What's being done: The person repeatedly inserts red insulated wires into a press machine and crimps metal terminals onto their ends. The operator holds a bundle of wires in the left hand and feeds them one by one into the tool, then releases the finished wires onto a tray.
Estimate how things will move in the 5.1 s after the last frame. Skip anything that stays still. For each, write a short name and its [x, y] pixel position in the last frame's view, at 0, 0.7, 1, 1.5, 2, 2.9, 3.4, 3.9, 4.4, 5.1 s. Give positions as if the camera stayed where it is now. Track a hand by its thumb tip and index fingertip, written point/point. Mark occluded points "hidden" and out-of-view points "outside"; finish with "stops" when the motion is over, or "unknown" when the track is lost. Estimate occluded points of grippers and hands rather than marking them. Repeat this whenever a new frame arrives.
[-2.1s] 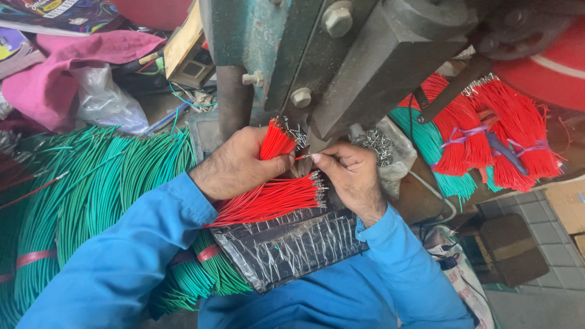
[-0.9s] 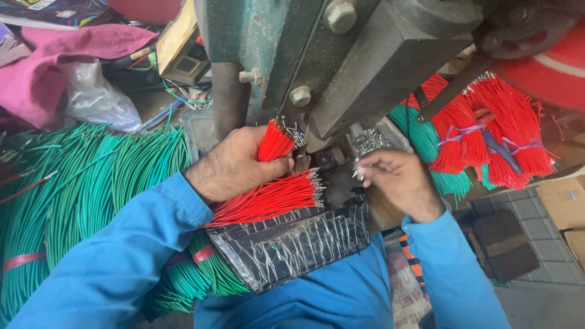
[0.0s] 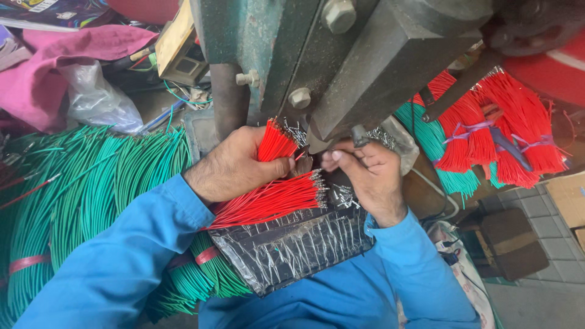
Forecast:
right hand: [336, 157]/[333, 151] [315, 159]/[313, 156] [316, 158]/[313, 155] [353, 185]/[350, 176] [353, 189]/[353, 184] [335, 174]/[332, 164] [334, 177]/[332, 166] [336, 176]/[335, 166] [342, 172]/[339, 163] [318, 158]/[317, 156]

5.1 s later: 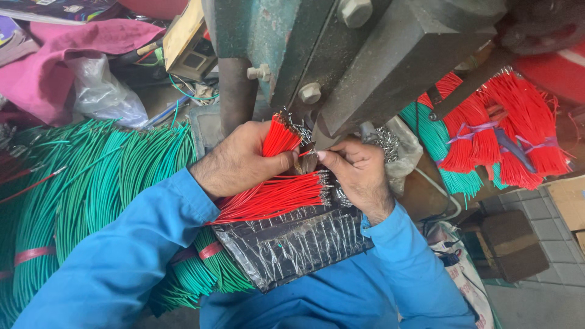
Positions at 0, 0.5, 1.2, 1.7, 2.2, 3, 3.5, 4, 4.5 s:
right hand: [322, 156]/[321, 154] [321, 155]/[318, 152] [349, 195]/[346, 186] [356, 182]/[353, 174] [348, 178]/[344, 172] [349, 179]/[347, 172] stops

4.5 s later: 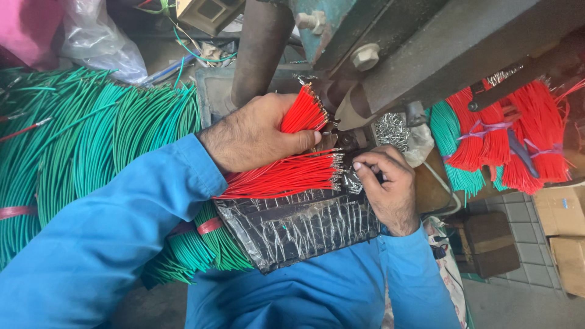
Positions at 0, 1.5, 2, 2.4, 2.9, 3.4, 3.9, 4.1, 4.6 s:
left hand: [317, 140]/[314, 127] [311, 140]/[313, 128] [312, 142]/[315, 135] [302, 138]/[308, 132] [299, 139]/[306, 135] [305, 143]/[310, 137] [307, 138]/[309, 135] [304, 135]/[305, 131] [307, 137]/[307, 136]
right hand: [358, 166]/[357, 160] [357, 166]/[356, 159] [374, 147]/[372, 143] [340, 136]/[341, 135] [336, 137]/[335, 132] [367, 173]/[364, 163] [355, 139]/[353, 132] [341, 136]/[340, 132] [335, 136]/[333, 135]

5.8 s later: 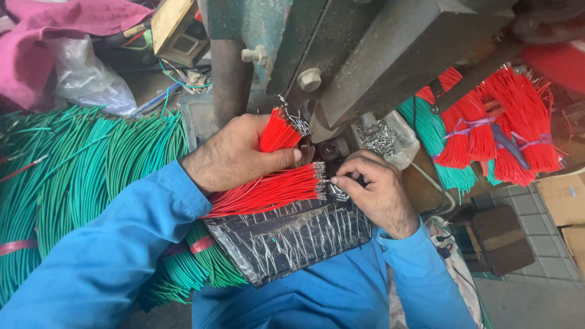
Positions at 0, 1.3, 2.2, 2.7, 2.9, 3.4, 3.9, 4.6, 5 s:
left hand: [295, 159]/[295, 150] [287, 154]/[294, 149] [287, 155]/[294, 150] [288, 154]/[291, 148] [289, 154]/[293, 146] [291, 156]/[293, 141] stops
right hand: [337, 179]/[340, 173] [320, 148]/[318, 144] [318, 149]/[316, 144] [320, 150]/[317, 142] [321, 150]/[318, 142] [324, 152]/[321, 145] [326, 153]/[323, 144] [328, 145]/[325, 137] [331, 143]/[331, 139]

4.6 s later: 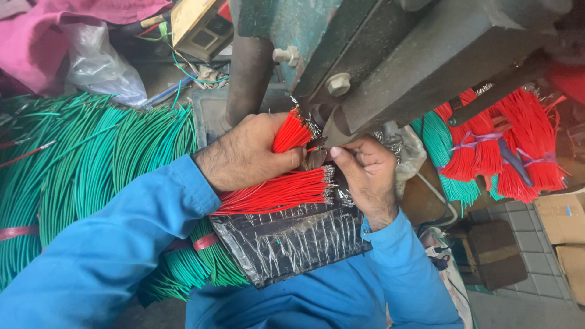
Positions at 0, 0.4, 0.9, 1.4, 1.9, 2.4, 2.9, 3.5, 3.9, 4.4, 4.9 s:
bundle of red wires: [292, 133] [289, 130] [287, 129] [286, 129] [282, 131] [276, 137] [261, 133] [251, 113] [246, 110] [259, 107] [271, 115]
left hand: [299, 156]/[302, 142] [297, 152]/[302, 140] [294, 153]/[300, 140] [293, 151]/[300, 139] [294, 152]/[299, 146] [291, 159]/[293, 155] [280, 153]/[278, 156] [267, 133]/[266, 128] [274, 118]/[268, 115] [279, 124]/[275, 114] [288, 138]/[289, 138]
right hand: [335, 150]/[333, 141] [340, 148]/[340, 143] [318, 154]/[325, 147] [350, 144]/[351, 141] [351, 191]/[346, 180] [350, 197]/[350, 188] [352, 186]/[356, 180] [348, 180]/[350, 170] [346, 181]/[347, 176] [346, 180]/[345, 173] [353, 184]/[354, 179]

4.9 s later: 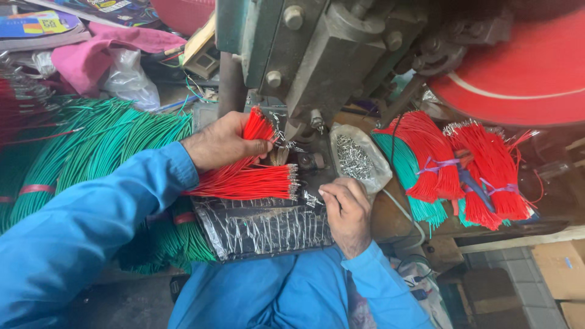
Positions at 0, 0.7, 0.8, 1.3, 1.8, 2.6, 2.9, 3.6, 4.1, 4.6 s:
bundle of red wires: [257, 128] [264, 134] [264, 135] [262, 137] stops
left hand: [269, 147]/[271, 148] [273, 154]/[276, 151] [272, 155]/[276, 152] [274, 155]/[274, 155] [273, 161]/[272, 158] [271, 157]/[274, 155] stops
right hand: [324, 192]/[324, 188] [313, 160]/[312, 150] [304, 157]/[303, 149] [295, 158]/[294, 156] [311, 192]/[309, 181] [301, 157]/[299, 155] [295, 160]/[294, 157] [308, 196]/[312, 188] [301, 161]/[299, 155] [293, 160]/[291, 159]

